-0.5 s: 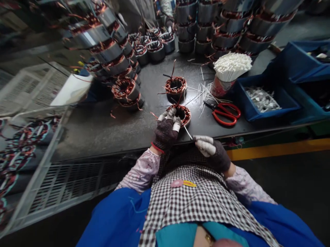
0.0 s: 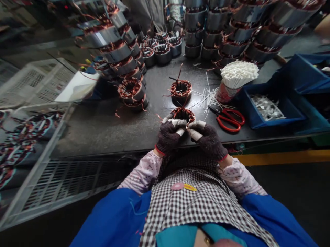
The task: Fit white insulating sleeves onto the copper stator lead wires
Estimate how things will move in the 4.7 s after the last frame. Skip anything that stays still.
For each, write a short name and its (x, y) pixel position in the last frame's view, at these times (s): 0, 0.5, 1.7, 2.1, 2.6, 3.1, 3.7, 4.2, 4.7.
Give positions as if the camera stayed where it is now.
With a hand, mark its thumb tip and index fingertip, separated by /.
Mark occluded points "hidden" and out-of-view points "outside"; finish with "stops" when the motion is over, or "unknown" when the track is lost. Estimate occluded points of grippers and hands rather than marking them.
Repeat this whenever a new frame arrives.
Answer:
thin white plastic strip: (187, 128) (187, 125) (188, 107) (189, 120) (190, 115) (187, 108) stops
thin white plastic strip: hidden hidden hidden hidden (248, 88) (196, 140) (201, 147) stops
left hand: (183, 126)/(185, 125) (184, 126)/(186, 126) (189, 133)/(190, 133) (187, 128)/(189, 126) (181, 134)/(187, 121) (182, 128)/(187, 123) (183, 127)/(187, 117) (183, 128)/(183, 117) (184, 129)/(183, 116)
right hand: (184, 129)/(186, 129) (186, 127)/(186, 128) (175, 116)/(178, 123) (246, 84)/(244, 85) (256, 88)/(253, 91) (203, 159)/(197, 153) (197, 149)/(190, 144) (195, 145)/(190, 141) (196, 146)/(190, 141)

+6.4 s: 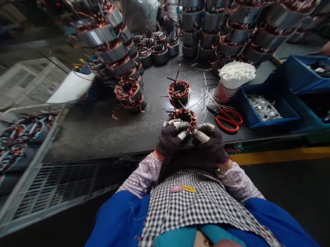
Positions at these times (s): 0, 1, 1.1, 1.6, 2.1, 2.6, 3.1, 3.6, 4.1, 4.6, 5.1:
copper-wound stator: (184, 120) (183, 120) (183, 120) (183, 121) (182, 121) (187, 122) (188, 124) stops
red-handled scissors: (225, 118) (225, 118) (225, 118) (225, 118) (225, 118) (225, 118) (221, 118) (225, 131) stops
thin white plastic strip: (191, 132) (191, 130) (190, 130) (190, 130) (189, 136) (190, 134) (196, 123) (196, 125) hidden hidden hidden
right hand: (191, 134)/(192, 133) (187, 132)/(190, 132) (187, 131)/(189, 132) (188, 132)/(186, 133) (187, 137)/(187, 141) (186, 129)/(190, 135) (222, 115)/(220, 117) (219, 133)/(219, 126) (214, 134)/(217, 137) (214, 137)/(215, 129) (217, 132)/(219, 126)

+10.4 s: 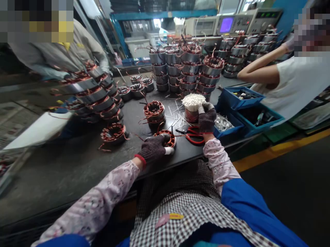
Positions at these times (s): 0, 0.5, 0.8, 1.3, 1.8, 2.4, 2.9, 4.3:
thin white plastic strip: hidden hidden hidden (168, 152) (167, 150) (169, 150) (169, 150) (172, 139)
left hand: (170, 148)/(171, 141) (169, 148)/(166, 139) (169, 150)/(167, 149) (166, 148)/(164, 143) (165, 151)/(167, 149) (170, 150)/(176, 147) (169, 152)/(172, 150) (161, 157)/(161, 149)
right hand: (199, 104)/(200, 105) (200, 147)/(198, 145) unknown

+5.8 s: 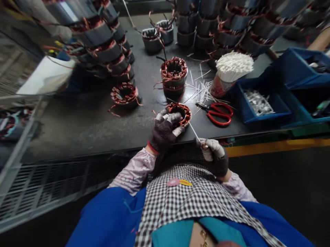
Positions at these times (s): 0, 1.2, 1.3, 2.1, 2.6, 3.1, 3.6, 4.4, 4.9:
copper-wound stator: (178, 116) (177, 116) (177, 116) (177, 115) (177, 114) (176, 114) (177, 115) (182, 115) (185, 113)
thin white plastic strip: (194, 132) (187, 133) (185, 127) (184, 125) (184, 123) hidden hidden hidden hidden
left hand: (179, 126)/(179, 120) (179, 129)/(176, 110) (178, 125)/(175, 110) (180, 123)/(181, 123) (181, 123)/(183, 123) (180, 124)/(183, 123) (176, 125)/(180, 123) (188, 122)/(189, 120) (186, 123)/(187, 116)
right hand: (202, 146)/(200, 144) (193, 136)/(190, 134) (191, 132)/(189, 129) (183, 127)/(184, 127) (182, 125)/(182, 125) (180, 129)/(178, 131) (181, 131)/(181, 134) (232, 74)/(234, 74) (248, 105)/(238, 99)

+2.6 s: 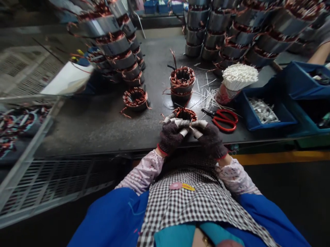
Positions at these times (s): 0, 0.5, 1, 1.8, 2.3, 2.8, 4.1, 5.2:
copper-wound stator: (184, 118) (183, 118) (185, 119) (188, 120) (191, 118) (186, 120) stops
thin white plastic strip: hidden hidden hidden hidden (240, 98) (196, 141) (187, 123) (190, 127)
left hand: (187, 128)/(189, 127) (187, 128)/(189, 127) (182, 129)/(186, 127) (194, 126)/(195, 124) (191, 127)/(193, 121) (181, 126)/(186, 115) (181, 126)/(185, 122) (187, 128)/(190, 125)
right hand: (189, 129)/(189, 129) (186, 133)/(185, 134) (188, 134)/(188, 138) (237, 84)/(239, 84) (253, 112)/(243, 107) (204, 156)/(201, 153) (190, 144)/(186, 142) (191, 130)/(188, 129)

